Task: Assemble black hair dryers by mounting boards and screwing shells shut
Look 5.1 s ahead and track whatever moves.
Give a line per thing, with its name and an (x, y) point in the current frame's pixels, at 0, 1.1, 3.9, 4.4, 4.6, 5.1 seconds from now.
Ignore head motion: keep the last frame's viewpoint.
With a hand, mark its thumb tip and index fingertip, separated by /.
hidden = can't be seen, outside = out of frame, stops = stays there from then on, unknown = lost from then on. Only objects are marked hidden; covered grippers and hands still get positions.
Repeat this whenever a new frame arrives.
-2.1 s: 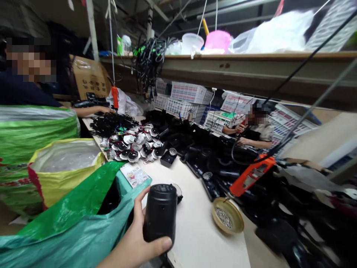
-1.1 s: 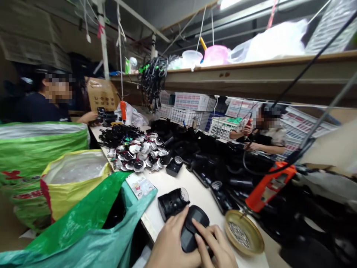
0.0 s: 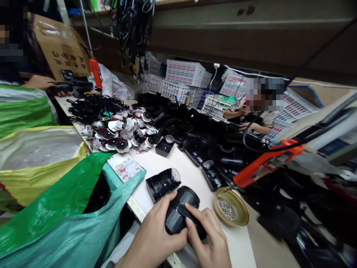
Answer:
black U-shaped bracket: (191, 217) (208, 223) (204, 215) (204, 215) (204, 215) (205, 222)
orange electric screwdriver: (264, 164) (264, 164) hidden hidden hidden (312, 185)
small silver screw: hidden (239, 198) (177, 238) (180, 239) (182, 241) hidden
left hand: (179, 226)/(177, 193) (178, 211)/(187, 200) (179, 235)/(175, 243) (181, 236)/(178, 243) (182, 231)/(189, 243) (184, 232)/(178, 194)
right hand: (188, 219)/(184, 204) (242, 202)/(236, 205) (258, 239)/(266, 225) (245, 237)/(252, 222) (249, 229)/(254, 217) (242, 176)/(248, 168)

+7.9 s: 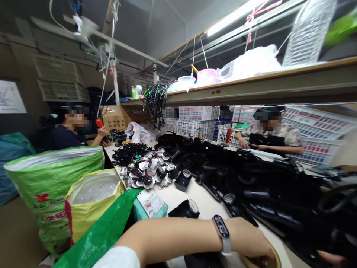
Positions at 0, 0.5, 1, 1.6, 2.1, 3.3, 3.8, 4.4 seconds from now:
black hair dryer body: (204, 262) (204, 262) (204, 262) (204, 262) (206, 246) outside outside outside
black U-shaped bracket: hidden (214, 260) (214, 260) (214, 260) (215, 260) (207, 248) (201, 237) (203, 242)
orange electric screwdriver: hidden hidden hidden outside outside outside (320, 260) (321, 253)
small silver screw: hidden hidden outside outside outside outside (228, 248) (229, 249)
left hand: (264, 255)/(262, 260) (248, 230)/(247, 228) outside outside outside/(208, 255) (197, 257)/(191, 238) (203, 266)/(203, 239) outside/(207, 248)

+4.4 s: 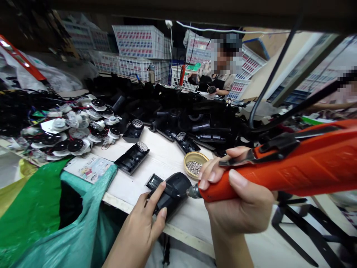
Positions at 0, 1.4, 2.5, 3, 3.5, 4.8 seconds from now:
black hair dryer body: (171, 194) (169, 198) hidden hidden (62, 208) hidden
black U-shaped bracket: (157, 184) (155, 185) hidden hidden (8, 220) hidden
orange electric screwdriver: hidden hidden (250, 166) (249, 154) (248, 157) (255, 135)
right hand: (227, 168)/(231, 152) (173, 155)/(186, 168) (222, 161)/(223, 149) (224, 156)/(225, 150) (230, 158)/(232, 148) (231, 167)/(225, 148)

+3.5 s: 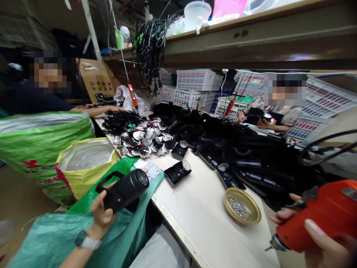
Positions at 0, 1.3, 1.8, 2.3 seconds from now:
orange electric screwdriver: (318, 217) (325, 195) (308, 171) (308, 171)
right hand: (291, 212)/(295, 202) (293, 221)/(283, 197) (268, 217)/(256, 198) (247, 213)/(236, 201)

